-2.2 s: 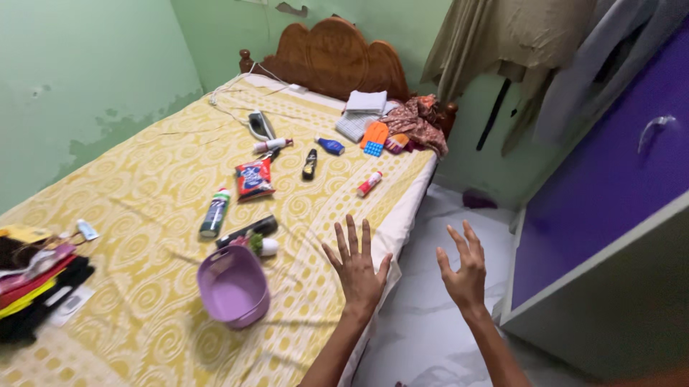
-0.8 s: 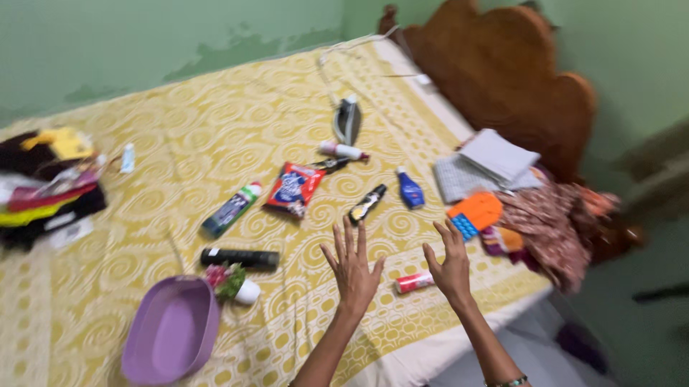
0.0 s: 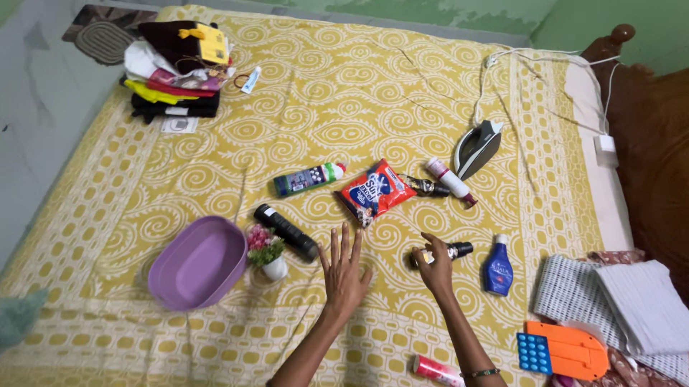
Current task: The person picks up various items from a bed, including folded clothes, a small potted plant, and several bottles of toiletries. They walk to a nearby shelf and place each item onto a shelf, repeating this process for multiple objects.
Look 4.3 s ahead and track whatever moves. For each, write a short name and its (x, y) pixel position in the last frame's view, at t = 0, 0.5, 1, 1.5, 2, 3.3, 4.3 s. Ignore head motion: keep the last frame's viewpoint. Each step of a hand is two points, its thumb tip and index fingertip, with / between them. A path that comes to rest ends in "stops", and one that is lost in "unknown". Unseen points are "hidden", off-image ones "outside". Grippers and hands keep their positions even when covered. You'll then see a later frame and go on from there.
red Surf Excel detergent packet: (374, 192) (374, 192) (381, 195) (380, 186) (377, 207) (393, 310) (410, 312)
red and white spray can: (439, 372) (439, 372) (439, 372) (439, 372) (439, 372) (472, 360) (492, 316)
left hand: (372, 269)/(357, 229) (372, 244)/(360, 207) (364, 242)/(351, 209) (361, 255)/(348, 221) (353, 267)/(342, 233) (375, 322)/(364, 298) (392, 328)/(386, 325)
right hand: (415, 250)/(424, 234) (398, 219)/(397, 216) (369, 215)/(376, 219) (372, 214)/(363, 228) (369, 242)/(370, 251) (468, 345)/(500, 371) (423, 352)/(422, 361)

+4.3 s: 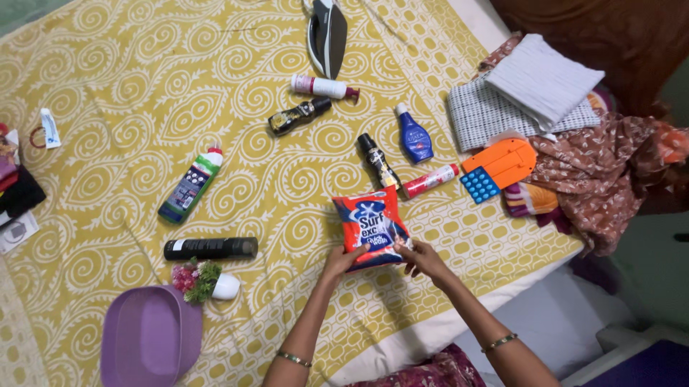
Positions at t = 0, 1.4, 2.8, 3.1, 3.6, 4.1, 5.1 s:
red Surf Excel detergent packet: (371, 227) (361, 218) (341, 331) outside outside outside hidden
left hand: (366, 250)/(361, 250) (359, 229)/(342, 215) (352, 289)/(334, 260) (294, 330)/(274, 302) outside outside unknown
right hand: (398, 250)/(404, 255) (385, 221)/(397, 205) (371, 267)/(370, 245) (313, 310)/(308, 275) outside outside unknown

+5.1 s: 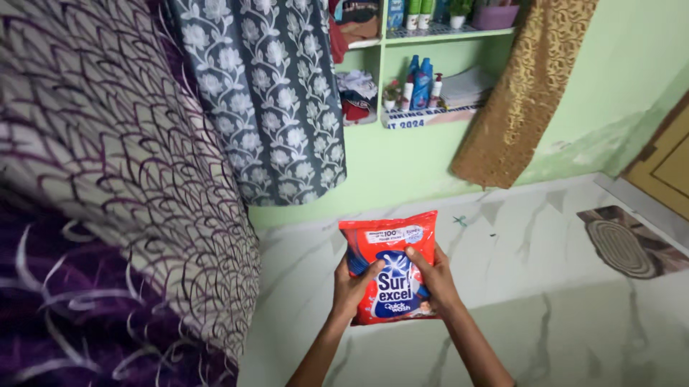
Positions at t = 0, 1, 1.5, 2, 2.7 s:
red Surf Excel detergent packet: (392, 270) (406, 155) (424, 127) (421, 100) (414, 69)
left hand: (382, 260)/(373, 244) (399, 144)/(398, 139) (419, 119)/(416, 115) (415, 92)/(413, 89) (410, 65)/(408, 62)
right hand: (410, 246)/(410, 236) (420, 143)/(422, 145) (436, 115)/(437, 119) (432, 92)/(436, 95) (433, 23)/(435, 18)

